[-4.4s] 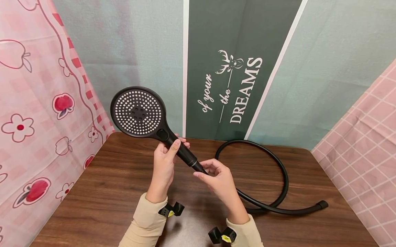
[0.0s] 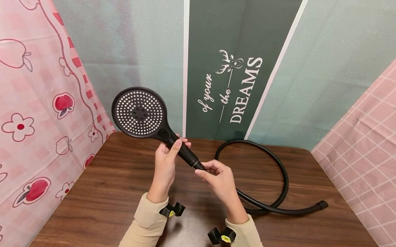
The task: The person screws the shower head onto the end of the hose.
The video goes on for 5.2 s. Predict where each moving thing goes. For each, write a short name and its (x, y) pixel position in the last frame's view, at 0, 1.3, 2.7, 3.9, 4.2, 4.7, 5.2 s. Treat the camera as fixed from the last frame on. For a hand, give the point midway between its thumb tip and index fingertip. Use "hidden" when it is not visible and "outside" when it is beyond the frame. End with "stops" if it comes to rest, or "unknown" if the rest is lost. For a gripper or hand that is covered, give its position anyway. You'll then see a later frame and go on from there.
black shower head: (149, 121) (151, 123) (158, 125) (156, 130) stops
black shower hose: (283, 169) (288, 173) (290, 177) (293, 177) stops

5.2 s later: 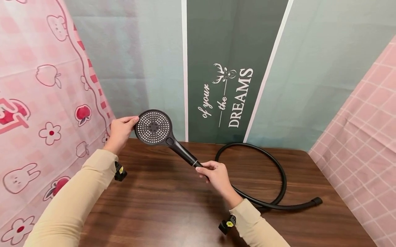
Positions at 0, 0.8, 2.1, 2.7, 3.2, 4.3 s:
black shower head: (161, 134) (161, 137) (163, 144) (164, 148) (165, 153) (167, 159)
left hand: (140, 116) (142, 120) (145, 130) (147, 135) (149, 140) (150, 147)
right hand: (201, 169) (199, 170) (197, 175) (198, 178) (199, 181) (200, 184)

